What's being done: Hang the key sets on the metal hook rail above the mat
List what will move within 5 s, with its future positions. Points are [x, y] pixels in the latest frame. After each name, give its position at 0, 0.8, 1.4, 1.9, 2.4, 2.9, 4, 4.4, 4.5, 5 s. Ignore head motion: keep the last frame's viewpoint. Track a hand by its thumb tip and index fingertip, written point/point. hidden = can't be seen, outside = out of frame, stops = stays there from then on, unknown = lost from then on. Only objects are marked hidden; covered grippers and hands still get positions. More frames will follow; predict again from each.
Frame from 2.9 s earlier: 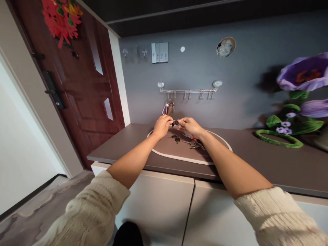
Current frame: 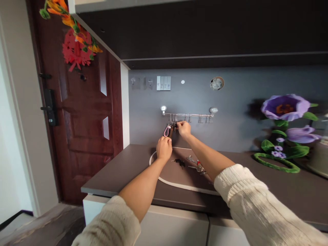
black-headed key set: [180, 163] [180, 163] [181, 164] [180, 160] [182, 154] [184, 153] [185, 129] [180, 125] stops
left hand: [170, 140]/[171, 141] [177, 150]/[178, 151] [181, 158]/[182, 161] [180, 153]/[180, 155] [181, 148]/[180, 149] [183, 148]/[182, 148] [173, 143]/[173, 147] stops
right hand: [178, 123]/[176, 124] [186, 143]/[185, 143] [185, 159]/[182, 160] [184, 157]/[182, 157] [183, 151]/[183, 151] [184, 149]/[185, 150] [186, 126]/[186, 127] [181, 121]/[180, 122] stops

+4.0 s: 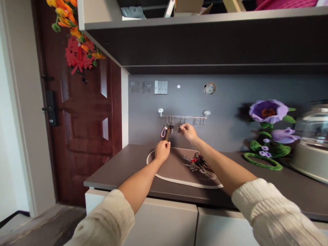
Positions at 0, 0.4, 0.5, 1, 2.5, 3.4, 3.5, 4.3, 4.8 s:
black-headed key set: [179, 130] [176, 126] [176, 125] [174, 126] [174, 129] stops
long silver key on a ring: [188, 165] [188, 165] [188, 165] [188, 165] [188, 165] [185, 160] [185, 159] [186, 155] [186, 153]
left hand: [169, 142]/[169, 147] [169, 142]/[169, 147] [169, 141]/[169, 147] [168, 141]/[169, 147] [174, 143]/[174, 146] [182, 156]/[183, 155] [182, 156]/[183, 156] [181, 150]/[183, 150] [184, 148]/[184, 148]
right hand: [181, 127]/[181, 128] [177, 122]/[175, 123] [176, 122]/[174, 123] [176, 124]/[174, 123] [187, 133]/[187, 134] [190, 153]/[186, 152] [190, 153]/[186, 152] [187, 153]/[184, 152] [187, 150]/[186, 151]

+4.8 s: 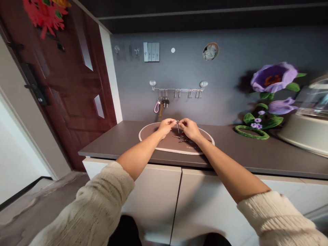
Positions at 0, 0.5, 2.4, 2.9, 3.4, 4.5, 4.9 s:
long silver key on a ring: [178, 126] [178, 122] [175, 102] stops
small silver key set: [182, 140] [182, 140] [182, 140] [182, 140] [183, 139] [178, 130] [177, 128]
left hand: [177, 122]/[177, 122] [175, 120]/[176, 123] [173, 120]/[173, 124] [179, 127]/[178, 128] [181, 138]/[183, 137] [178, 125]/[177, 125] [178, 124]/[177, 123]
right hand: [180, 123]/[178, 124] [181, 119]/[181, 122] [181, 102]/[179, 103] [188, 124]/[186, 123] [189, 128]/[185, 129] [180, 130]/[178, 131] [179, 131]/[176, 130]

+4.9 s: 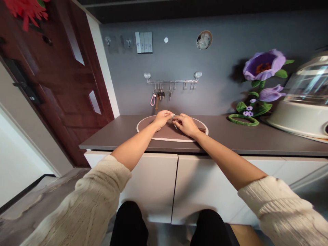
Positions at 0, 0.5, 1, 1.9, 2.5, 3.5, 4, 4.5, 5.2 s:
small silver key set: [173, 119] [174, 116] [177, 118] [177, 114] [179, 93] [175, 95] stops
left hand: [174, 115]/[173, 115] [174, 115]/[173, 114] [177, 118]/[176, 116] [177, 113]/[175, 113] [173, 114]/[173, 116] [173, 115]/[174, 117] [175, 117]/[176, 119] [178, 123]/[179, 123] [179, 123]/[179, 125]
right hand: [175, 122]/[172, 121] [176, 119]/[174, 120] [181, 114]/[179, 117] [180, 110]/[180, 113] [181, 90]/[180, 92] [178, 93]/[177, 93] [181, 98]/[180, 98] [188, 111]/[186, 111] [191, 116]/[187, 114]

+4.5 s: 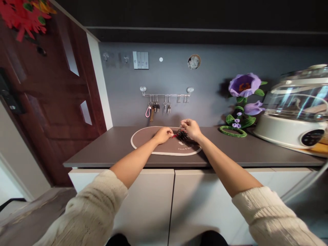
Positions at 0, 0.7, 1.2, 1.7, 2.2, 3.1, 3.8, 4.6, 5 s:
keys with red cord: [175, 135] [177, 135] [175, 133] [172, 130] [169, 128] [169, 123] [172, 122] [179, 121] [180, 119]
left hand: [173, 134]/[174, 135] [174, 135]/[174, 137] [171, 130]/[171, 132] [168, 123]/[169, 126] [165, 119]/[166, 120] [164, 113]/[164, 114] [167, 112]/[166, 113] [167, 117]/[167, 119] [172, 122]/[173, 123]
right hand: [182, 123]/[180, 123] [185, 128]/[181, 125] [185, 128]/[181, 125] [184, 128]/[181, 125] [183, 127]/[181, 125] [174, 127]/[173, 127] [172, 122]/[172, 124] [182, 111]/[182, 114] [179, 108]/[181, 110]

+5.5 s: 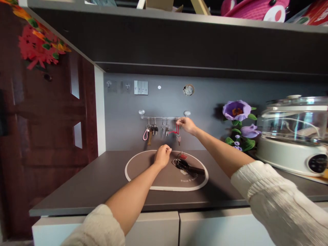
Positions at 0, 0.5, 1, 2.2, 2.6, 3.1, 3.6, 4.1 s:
dark key bunch with ring: [182, 164] [182, 164] [182, 164] [182, 164] [182, 164] [181, 164] [179, 162] [178, 159]
left hand: [170, 149]/[171, 152] [170, 150]/[170, 152] [170, 150]/[170, 152] [170, 150]/[170, 152] [171, 153]/[172, 153] [176, 159]/[178, 159] [175, 154]/[175, 157] [172, 150]/[173, 152]
right hand: [177, 123]/[177, 124] [177, 120]/[175, 121] [178, 122]/[176, 122] [180, 127]/[177, 128] [181, 144]/[179, 144] [182, 155]/[180, 155] stops

